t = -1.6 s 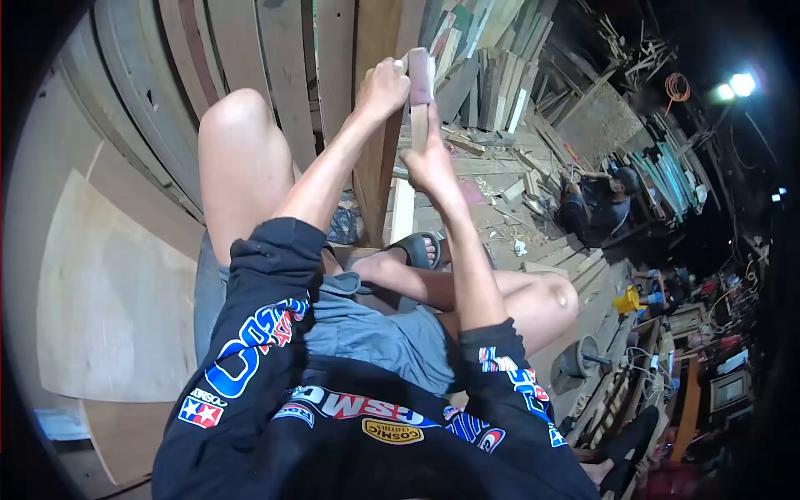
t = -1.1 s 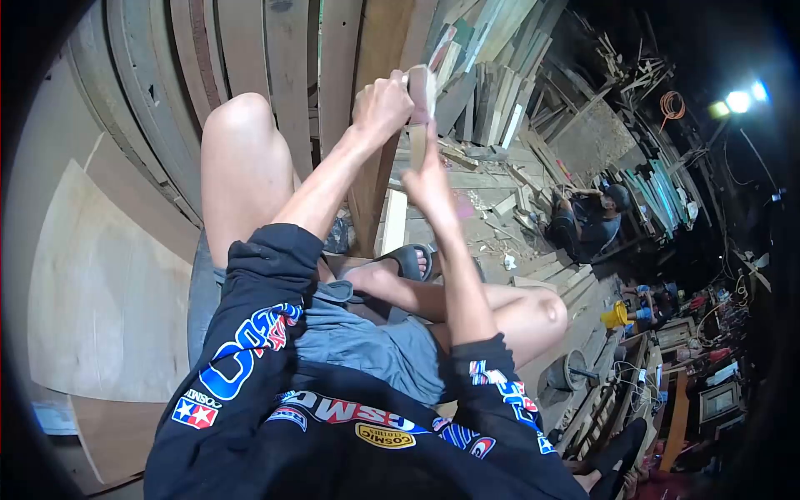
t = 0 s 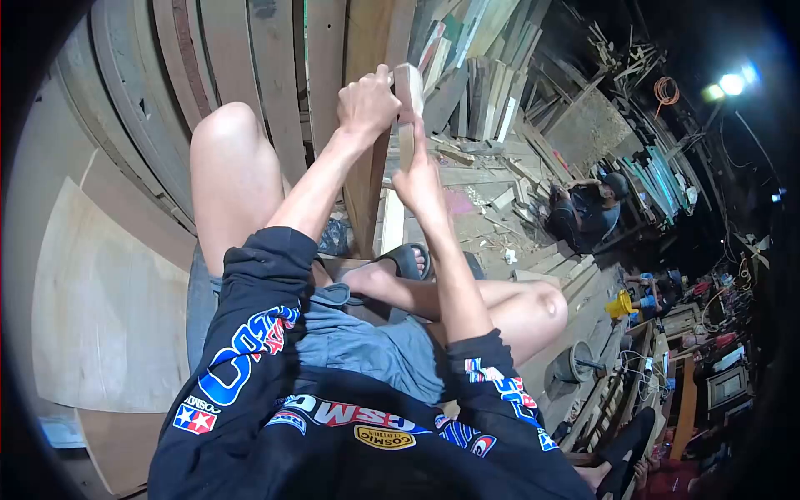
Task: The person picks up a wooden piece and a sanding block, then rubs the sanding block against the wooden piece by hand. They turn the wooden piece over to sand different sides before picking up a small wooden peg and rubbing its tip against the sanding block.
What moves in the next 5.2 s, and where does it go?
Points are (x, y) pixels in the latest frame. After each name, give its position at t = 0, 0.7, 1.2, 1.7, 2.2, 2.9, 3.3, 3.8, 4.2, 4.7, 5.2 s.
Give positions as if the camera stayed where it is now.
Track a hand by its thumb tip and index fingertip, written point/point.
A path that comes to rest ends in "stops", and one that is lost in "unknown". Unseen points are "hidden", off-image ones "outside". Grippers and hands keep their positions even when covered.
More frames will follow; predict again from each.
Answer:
wooden sanding block with pink sandpaper: (409, 117) (405, 129) (402, 126) (404, 122) (406, 117) (436, 130) (454, 127) (477, 129) (498, 146) (495, 155) (472, 156)
small tapered wooden piece: (389, 79) (391, 78) (387, 80) (387, 79) (386, 81) (384, 83) (390, 85) (431, 111) (445, 119) stops
left hand: (385, 88)/(381, 80) (384, 87)/(383, 75) (384, 86)/(380, 77) (380, 78)/(380, 82) (374, 78)/(382, 86) (381, 71)/(387, 83) (387, 66)/(407, 78) (436, 89)/(450, 106) (442, 97)/(444, 92) (448, 134)/(446, 126) (441, 91)/(448, 107)
right hand: (403, 176)/(422, 117) (399, 181)/(422, 124) (393, 180)/(421, 126) (391, 180)/(421, 126) (390, 175)/(421, 122) (410, 175)/(450, 138) (417, 168)/(465, 149) (430, 150)/(463, 137) (455, 153)/(475, 145) (469, 152)/(472, 150) (459, 152)/(448, 149)

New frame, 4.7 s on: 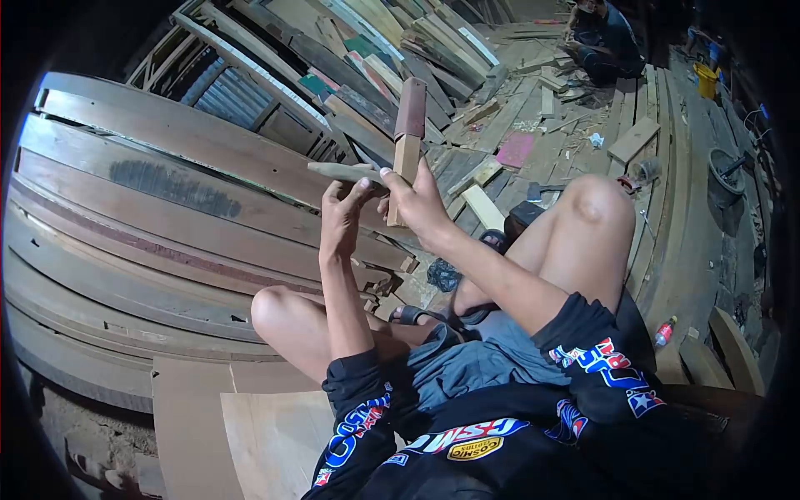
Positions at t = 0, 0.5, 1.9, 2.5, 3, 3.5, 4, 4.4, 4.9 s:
wooden sanding block with pink sandpaper: (408, 142) (397, 165) (409, 157) (403, 162) (362, 157) (342, 151) (363, 151) (383, 178) (382, 170)
small tapered wooden piece: (348, 172) (347, 178) (352, 174) (336, 177) (314, 163) (323, 179) (316, 182) (314, 185) (304, 194)
left hand: (362, 178)/(365, 168) (317, 171)/(344, 162) (355, 173)/(361, 171) (337, 166)/(342, 168) (314, 167)/(325, 164) (309, 182)/(320, 171) (303, 183)/(317, 182) (306, 189)/(321, 186) (296, 193)/(313, 188)
right hand: (384, 172)/(393, 161) (381, 179)/(378, 182) (390, 172)/(392, 173) (381, 184)/(389, 176) (368, 212)/(374, 170) (372, 206)/(363, 140) (385, 201)/(386, 141) (406, 211)/(388, 163) (406, 207)/(394, 159)

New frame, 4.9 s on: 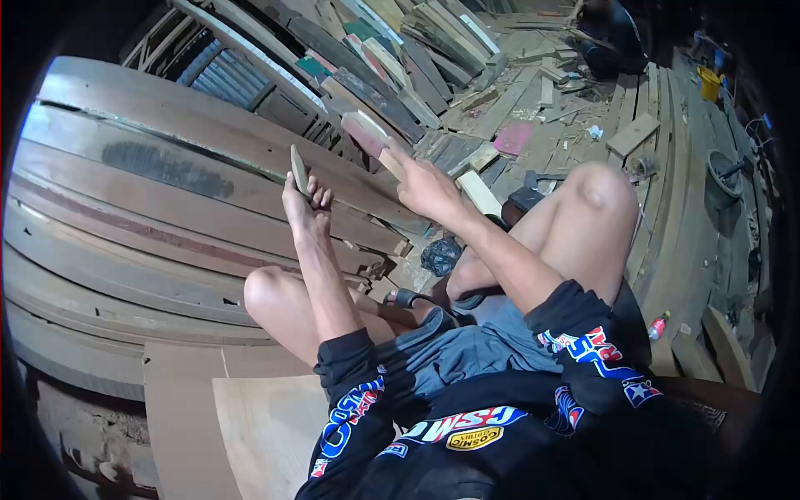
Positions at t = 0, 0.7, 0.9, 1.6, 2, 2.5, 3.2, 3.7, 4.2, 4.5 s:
wooden sanding block with pink sandpaper: (381, 149) (347, 172) (371, 135) (384, 122) (375, 143) (372, 138) (381, 118) (384, 121) (378, 127) (377, 131)
small tapered wooden piece: (300, 172) (302, 162) (295, 164) (290, 157) (315, 159) (317, 145) (324, 146) stops
left hand: (292, 171)/(309, 166) (293, 167)/(302, 150) (287, 171)/(295, 152) (278, 160)/(293, 151) (309, 162)/(316, 156) (321, 155)/(325, 143) (326, 163)/(316, 146) stops
right hand: (404, 187)/(393, 138) (379, 209)/(362, 157) (379, 191)/(376, 134) (385, 177)/(395, 150) (389, 187)/(393, 157) (381, 184)/(382, 123) (392, 169)/(392, 118) (389, 171)/(390, 129) (387, 178)/(386, 132) (387, 181)/(387, 135)

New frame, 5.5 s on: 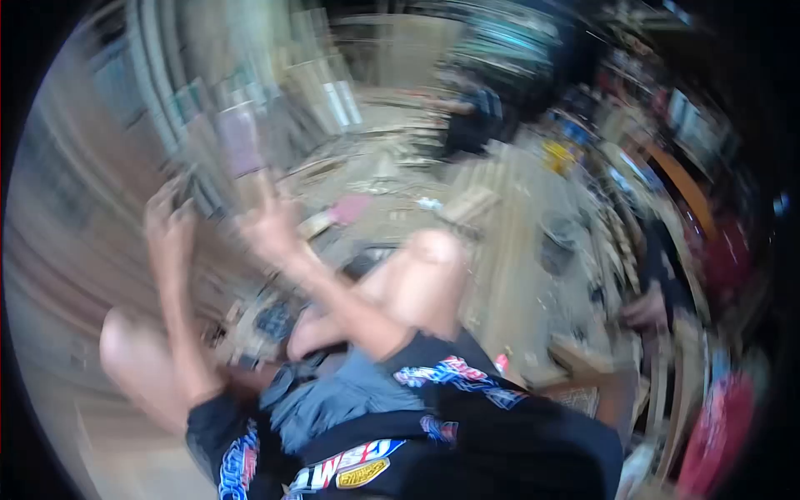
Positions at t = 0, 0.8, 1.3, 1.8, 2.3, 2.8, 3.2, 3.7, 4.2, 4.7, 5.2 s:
wooden sanding block with pink sandpaper: (248, 167) (232, 125) (221, 89) (239, 167) (229, 221) (224, 220) (223, 220) (223, 221) (222, 224) (221, 215) (216, 214)
small tapered wooden piece: (181, 191) (170, 195) (163, 197) (177, 196) (178, 200) (183, 202) (183, 198) (185, 198) (182, 205) (178, 205) (172, 189)
left hand: (181, 205)/(173, 185) (156, 238)/(151, 229) (167, 202)/(160, 195) (176, 200)/(177, 193) (183, 208)/(174, 196) (189, 205)/(184, 187) (193, 205)/(178, 190) (196, 206)/(179, 191) (200, 213)/(183, 201) (189, 203)/(179, 191) (181, 196)/(169, 180)
right hand: (245, 214)/(261, 169) (134, 147)/(147, 130) (192, 66)/(196, 53) (267, 202)/(254, 159) (250, 256)/(239, 210) (245, 256)/(233, 209) (244, 255)/(234, 208) (244, 258)/(235, 210) (244, 259)/(234, 214) (242, 252)/(232, 202) (242, 254)/(221, 201)

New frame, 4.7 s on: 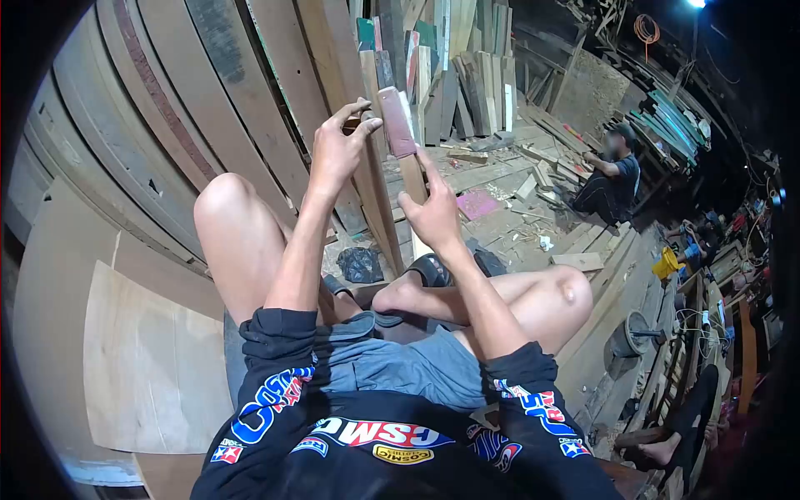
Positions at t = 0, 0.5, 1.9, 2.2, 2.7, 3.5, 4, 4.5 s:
wooden sanding block with pink sandpaper: (404, 150) (403, 147) (420, 149) (444, 152) (364, 229) (326, 231) (314, 251) (276, 318)
small tapered wooden piece: (361, 116) (364, 99) (362, 104) (339, 94) (147, 121) hidden (57, 346) (213, 133)
left hand: (376, 121)/(367, 105) (370, 110)/(363, 89) (366, 110)/(359, 98) (342, 92)/(336, 90) (133, 180)/(147, 163) unknown
right hand: (405, 194)/(420, 145) (405, 196)/(417, 138) (412, 191)/(436, 139) (417, 189)/(453, 158) (354, 273)/(364, 240) (330, 268)/(327, 242) (358, 260)/(348, 235) (477, 360)/(338, 270)

